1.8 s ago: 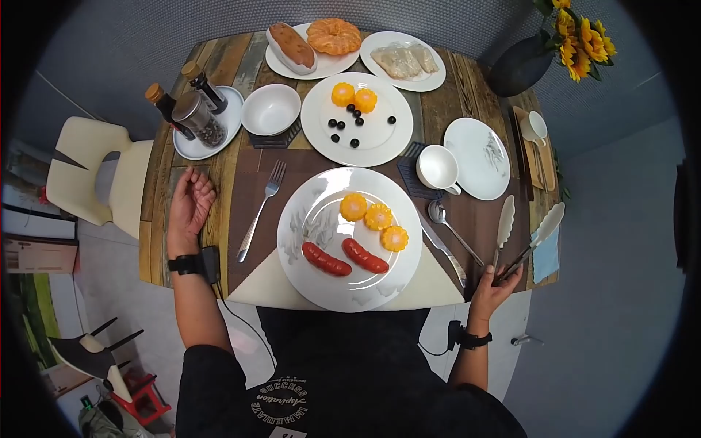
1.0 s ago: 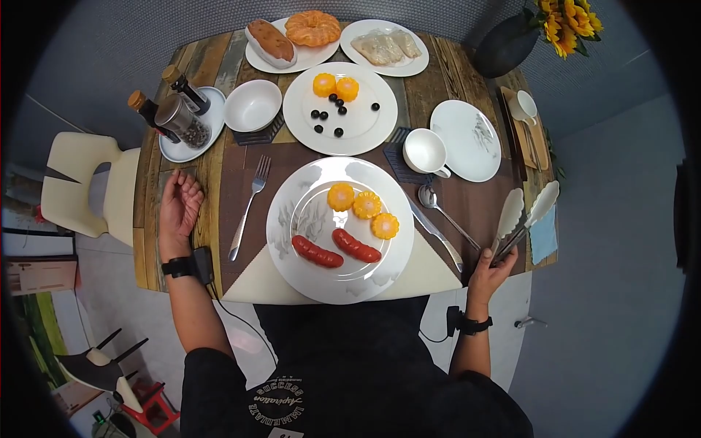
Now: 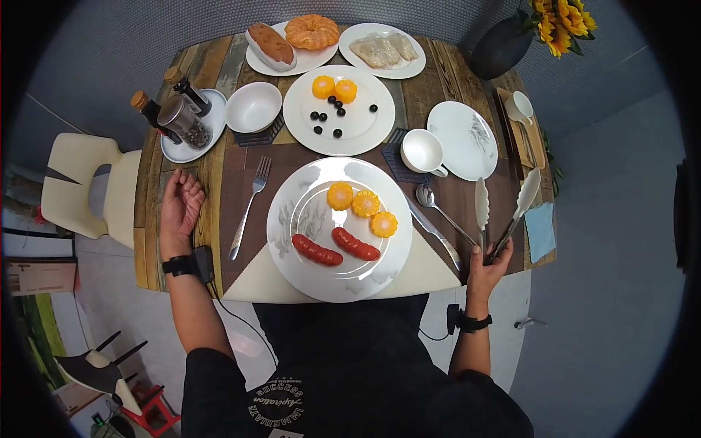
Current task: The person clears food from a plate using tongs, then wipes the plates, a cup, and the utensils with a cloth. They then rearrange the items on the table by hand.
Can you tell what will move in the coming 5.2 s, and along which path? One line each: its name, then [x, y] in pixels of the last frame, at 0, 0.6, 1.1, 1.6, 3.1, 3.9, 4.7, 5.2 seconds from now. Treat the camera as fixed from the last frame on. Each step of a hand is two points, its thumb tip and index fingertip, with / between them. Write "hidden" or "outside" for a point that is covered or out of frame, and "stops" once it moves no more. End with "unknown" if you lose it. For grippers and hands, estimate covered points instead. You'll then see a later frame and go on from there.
metal tongs with white tips: [498, 217] [497, 215] [359, 279] [360, 270] [374, 132] [422, 229] [441, 224] [411, 256]
red sausage: [315, 252] [315, 252] [315, 252] [315, 246] [321, 125] stops
right hand: [476, 245]/[502, 233] [479, 248]/[497, 231] [388, 308]/[396, 279] [387, 300]/[394, 277] [395, 168]/[409, 157] [426, 276]/[439, 239] [434, 270]/[440, 247] [394, 286]/[426, 249]

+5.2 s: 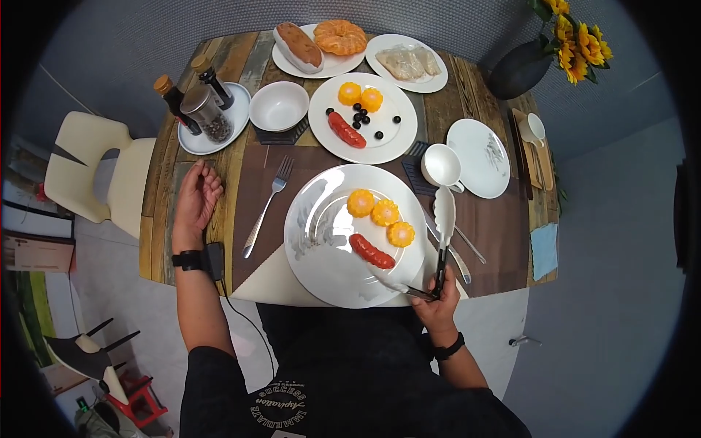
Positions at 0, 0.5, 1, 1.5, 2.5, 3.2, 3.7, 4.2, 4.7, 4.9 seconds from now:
metal tongs with white tips: [425, 266] [419, 264] [419, 264] [417, 264] [496, 112] [447, 75] [497, 118] [500, 195] [501, 199] [501, 201]
pale fish piece: [427, 61] [427, 61] [427, 61] [427, 61] [427, 61] [426, 63] [476, 92] [473, 157] stops
right hand: [408, 295]/[439, 261] [403, 295]/[434, 260] [403, 295]/[435, 259] [403, 294]/[434, 259] [504, 141]/[515, 131] [456, 88]/[469, 88] [511, 151]/[520, 142] [502, 228]/[518, 215] [501, 230]/[520, 216] [497, 231]/[518, 216]

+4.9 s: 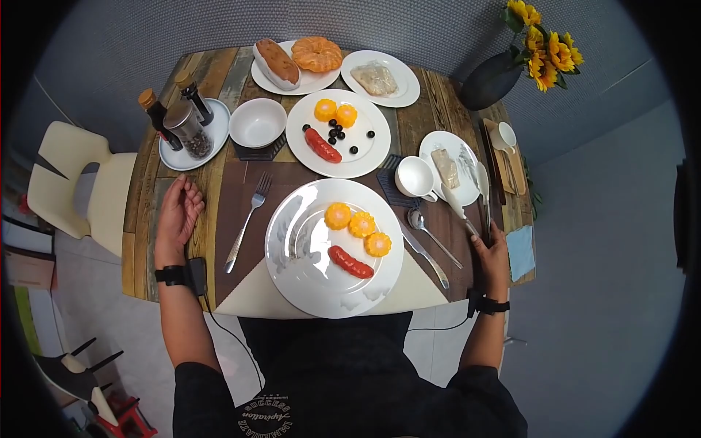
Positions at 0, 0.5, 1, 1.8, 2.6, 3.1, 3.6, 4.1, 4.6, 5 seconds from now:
right hand: [472, 237]/[492, 222] [493, 261]/[483, 268] [469, 270]/[464, 270] [466, 270]/[462, 270] [461, 265]/[464, 260] [456, 265]/[459, 266] [489, 271]/[480, 276] [484, 269]/[476, 275] stops

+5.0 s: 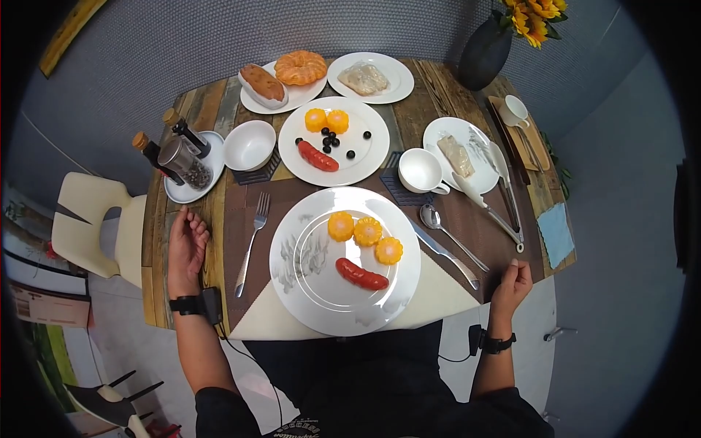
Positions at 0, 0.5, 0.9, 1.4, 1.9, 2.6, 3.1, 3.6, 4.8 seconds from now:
left hand: [184, 206]/[189, 217] [185, 205]/[189, 217] [184, 206]/[189, 218] [185, 205]/[189, 217] [185, 206]/[190, 217] [185, 206]/[189, 218] [185, 206]/[190, 217] [185, 206]/[190, 217] [144, 155]/[146, 159]

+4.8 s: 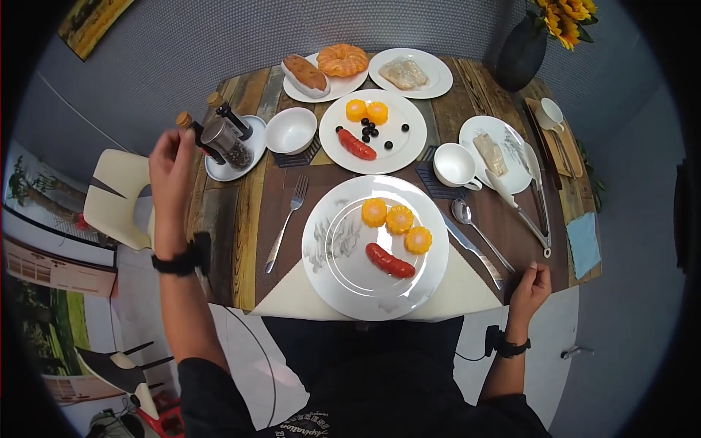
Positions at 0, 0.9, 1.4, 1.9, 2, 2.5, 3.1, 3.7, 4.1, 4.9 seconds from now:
dark sauce bottle with gold cap: [231, 117] [226, 108] [227, 124] [264, 172] stops
left hand: [188, 131]/[190, 135] [216, 98]/[207, 88] [208, 110]/[197, 101] [255, 163]/[244, 150] [258, 163]/[247, 147] [271, 180]/[266, 168] [234, 182]/[234, 194] stops

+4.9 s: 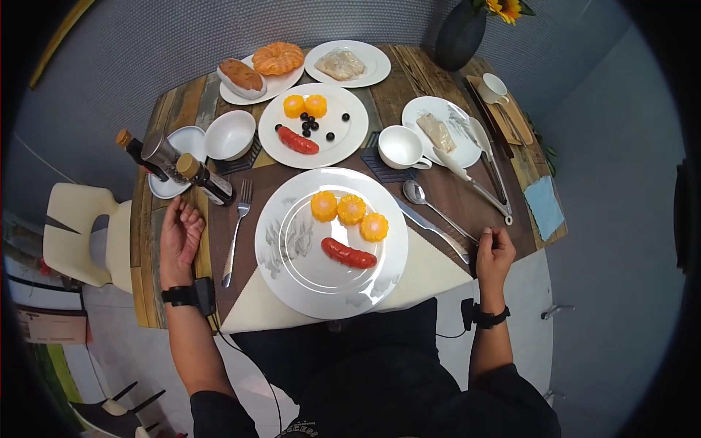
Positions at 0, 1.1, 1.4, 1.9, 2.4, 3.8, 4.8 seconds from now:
metal tongs with white tips: [482, 175] [471, 169] [469, 167] [467, 153] [355, 121] [346, 140] [341, 140]
right hand: [487, 229]/[485, 237] [481, 202]/[501, 175] [479, 205]/[498, 179] [482, 192]/[497, 158] [389, 142]/[398, 122] [372, 161]/[392, 156] [371, 169]/[385, 160]

